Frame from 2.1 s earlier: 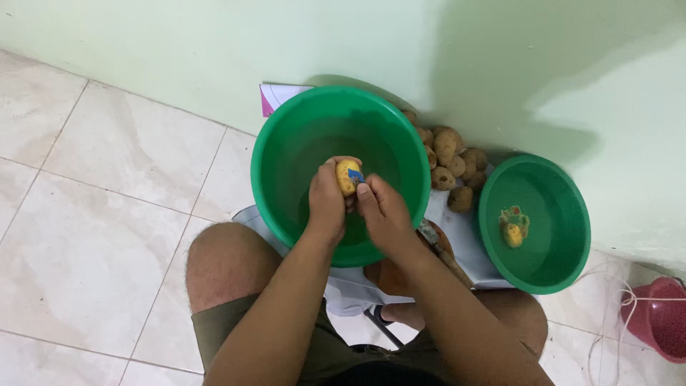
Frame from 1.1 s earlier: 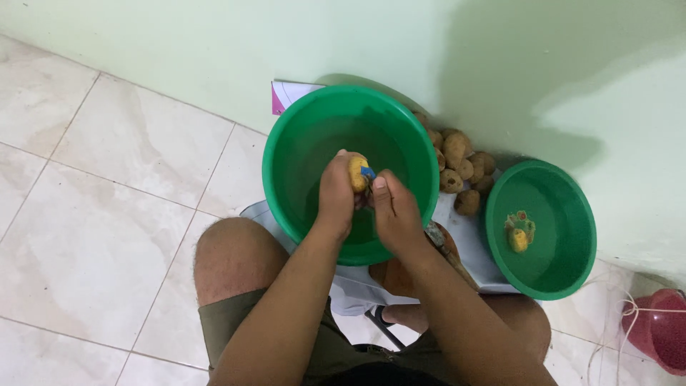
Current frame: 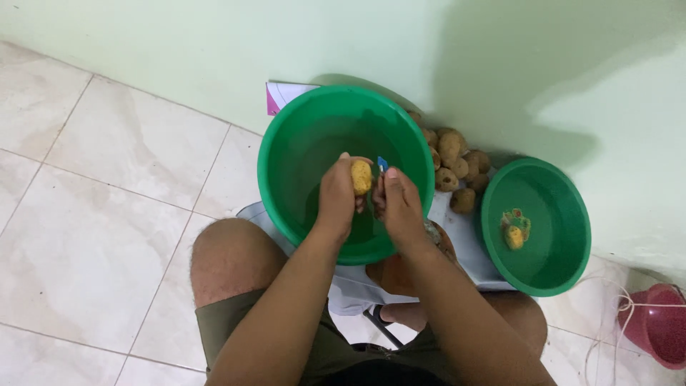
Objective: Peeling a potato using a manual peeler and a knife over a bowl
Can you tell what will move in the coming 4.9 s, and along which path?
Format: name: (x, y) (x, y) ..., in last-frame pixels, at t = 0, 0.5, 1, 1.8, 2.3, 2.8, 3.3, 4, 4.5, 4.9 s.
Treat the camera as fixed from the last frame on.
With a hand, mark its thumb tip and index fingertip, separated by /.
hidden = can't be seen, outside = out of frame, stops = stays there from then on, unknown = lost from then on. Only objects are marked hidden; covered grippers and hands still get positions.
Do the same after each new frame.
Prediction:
yellow potato: (360, 177) (336, 165) (351, 183) (354, 180) (359, 185) (358, 179) (360, 180) (358, 182) stops
blue peeler: (382, 174) (366, 188) (377, 161) (378, 169) (384, 184) (388, 178) (377, 173) (365, 182) stops
left hand: (347, 156)/(371, 165) (318, 146)/(335, 149) (349, 162)/(354, 160) (376, 172)/(377, 171) (381, 171)/(382, 173) (343, 155)/(364, 162) (346, 152)/(367, 162) (345, 164)/(368, 170) stops
right hand: (395, 167)/(381, 193) (373, 193)/(372, 192) (390, 172)/(378, 169) (387, 175)/(378, 181) (395, 176)/(380, 186) (399, 170)/(379, 176) (391, 175)/(376, 183) (385, 184)/(372, 186) (380, 186)/(370, 189) (377, 186)/(367, 189)

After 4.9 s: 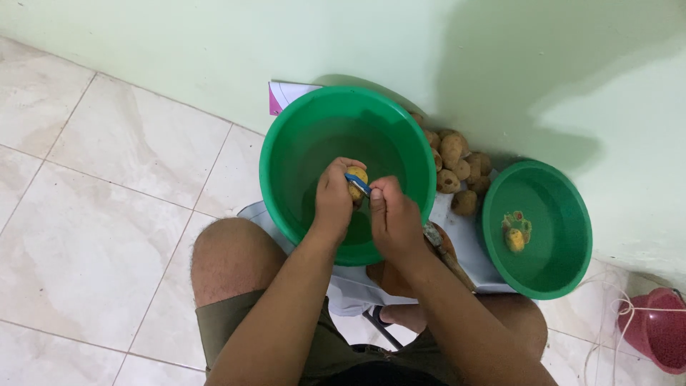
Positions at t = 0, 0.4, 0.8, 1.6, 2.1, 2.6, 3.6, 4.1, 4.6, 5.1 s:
blue peeler: (362, 186) (360, 189) (361, 189) (368, 181) (363, 185) (368, 182) (362, 187) (374, 181) (375, 173) (387, 169)
left hand: (343, 166)/(367, 170) (342, 165)/(365, 170) (345, 167)/(367, 171) (342, 162)/(367, 168) (341, 163)/(365, 168) (345, 162)/(369, 165) (335, 165)/(358, 165) (332, 159)/(350, 157) (346, 157)/(364, 164) (349, 156)/(374, 164)
right hand: (380, 188)/(369, 191) (377, 192)/(367, 195) (377, 192)/(368, 195) (387, 183)/(374, 189) (380, 188)/(370, 189) (385, 183)/(373, 186) (380, 191)/(370, 193) (394, 188)/(382, 187) (395, 176)/(383, 179) (409, 172)/(395, 175)

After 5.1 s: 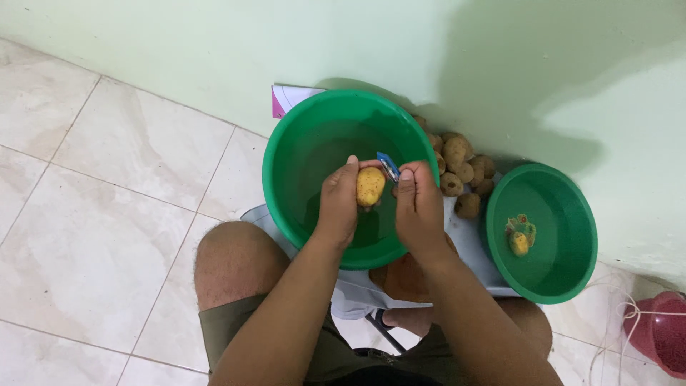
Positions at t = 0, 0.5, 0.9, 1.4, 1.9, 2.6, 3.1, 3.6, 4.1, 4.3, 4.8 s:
blue peeler: (391, 169) (384, 174) (381, 174) (375, 176) (374, 181) (371, 182) (370, 184) (368, 185) (362, 191) (377, 189) (390, 189)
left hand: (353, 156)/(378, 164) (349, 155)/(374, 167) (346, 158)/(371, 170) (345, 156)/(378, 168) (347, 162)/(376, 173) (347, 162)/(375, 172) (346, 164)/(374, 171) (343, 164)/(370, 170) (338, 164)/(367, 170) (335, 165)/(366, 166) (337, 157)/(368, 155)
right hand: (413, 172)/(399, 176) (402, 177)/(392, 182) (399, 180)/(390, 182) (392, 180)/(382, 184) (392, 181)/(381, 187) (389, 183)/(380, 190) (389, 187)/(379, 193) (384, 189)/(376, 196) (380, 193)/(367, 203) (395, 187)/(379, 195) (370, 194)/(380, 182)

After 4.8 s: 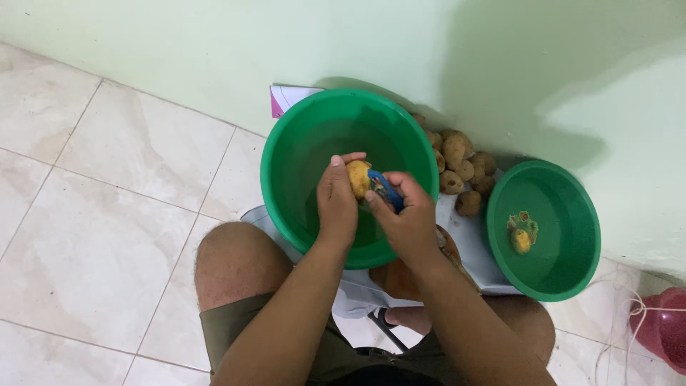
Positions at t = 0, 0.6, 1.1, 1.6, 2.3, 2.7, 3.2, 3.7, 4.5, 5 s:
blue peeler: (387, 190) (382, 186) (396, 178) (375, 176) (371, 179) (369, 180) (368, 180) (368, 181) (360, 190) (382, 182)
left hand: (333, 158)/(365, 156) (338, 162)/(366, 158) (324, 156)/(360, 161) (344, 169)/(371, 168) (347, 171)/(373, 174) (346, 173)/(372, 174) (347, 175)/(373, 173) (347, 173)/(372, 174) (341, 168)/(365, 170) (345, 166)/(368, 161)
right hand: (367, 195)/(377, 182) (368, 189)/(367, 191) (412, 180)/(392, 180) (390, 179)/(381, 181) (382, 184)/(378, 192) (378, 184)/(375, 195) (377, 187)/(373, 199) (379, 188)/(372, 200) (370, 195)/(362, 208) (398, 183)/(384, 203)

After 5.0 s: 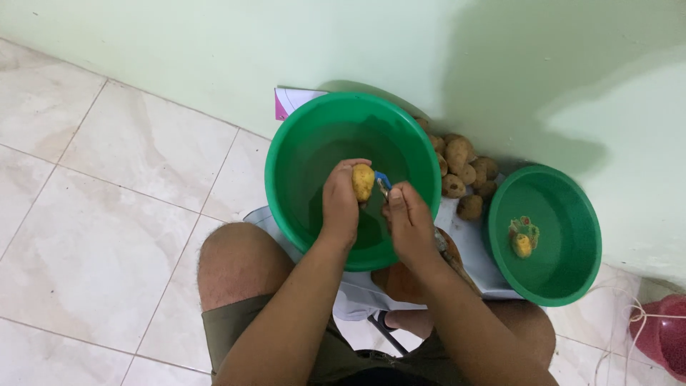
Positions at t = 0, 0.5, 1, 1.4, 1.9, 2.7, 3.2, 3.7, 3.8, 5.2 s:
yellow potato: (362, 182) (366, 180) (359, 180) (365, 188) (351, 176) (329, 168) (343, 174) (350, 177) (346, 175) (350, 181)
blue peeler: (385, 184) (385, 183) (381, 196) (374, 180) (378, 185) (362, 183) (384, 175) (385, 171) (367, 184) (392, 176)
left hand: (348, 168)/(371, 164) (354, 171)/(375, 166) (343, 167)/(367, 160) (353, 170)/(377, 172) (336, 162)/(358, 160) (306, 149)/(329, 148) (328, 153)/(347, 156) (335, 154)/(356, 157) (328, 153)/(349, 155) (366, 174)/(367, 174)
right hand: (401, 186)/(387, 205) (368, 187)/(373, 186) (365, 204)/(372, 192) (387, 182)/(378, 190) (385, 195)/(379, 192) (376, 192)/(379, 197) (391, 200)/(387, 188) (400, 176)/(385, 188) (379, 190)/(378, 195) (395, 184)/(395, 177)

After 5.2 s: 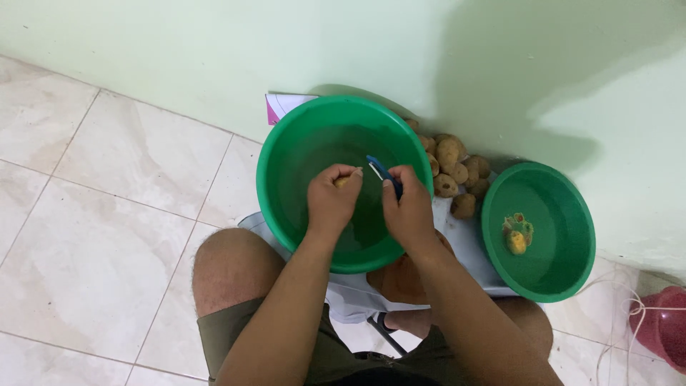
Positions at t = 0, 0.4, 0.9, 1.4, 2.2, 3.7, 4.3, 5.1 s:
yellow potato: (343, 182) (352, 186) (362, 194) (361, 186) (359, 187) (357, 194) stops
blue peeler: (384, 176) (380, 173) (389, 195) (387, 174) (373, 178) (362, 185) (360, 187) (364, 183)
left hand: (358, 175)/(359, 175) (372, 178)/(374, 173) (384, 191)/(381, 187) (354, 166)/(367, 169) (351, 169)/(368, 169) (343, 160)/(365, 181) (342, 158)/(361, 176) (344, 156)/(368, 176)
right hand: (387, 183)/(387, 177) (388, 181)/(378, 180) (392, 190)/(386, 194) (395, 182)/(390, 183) (385, 183)/(371, 193) (376, 186)/(371, 193) (375, 186)/(365, 196) (375, 185)/(372, 195)

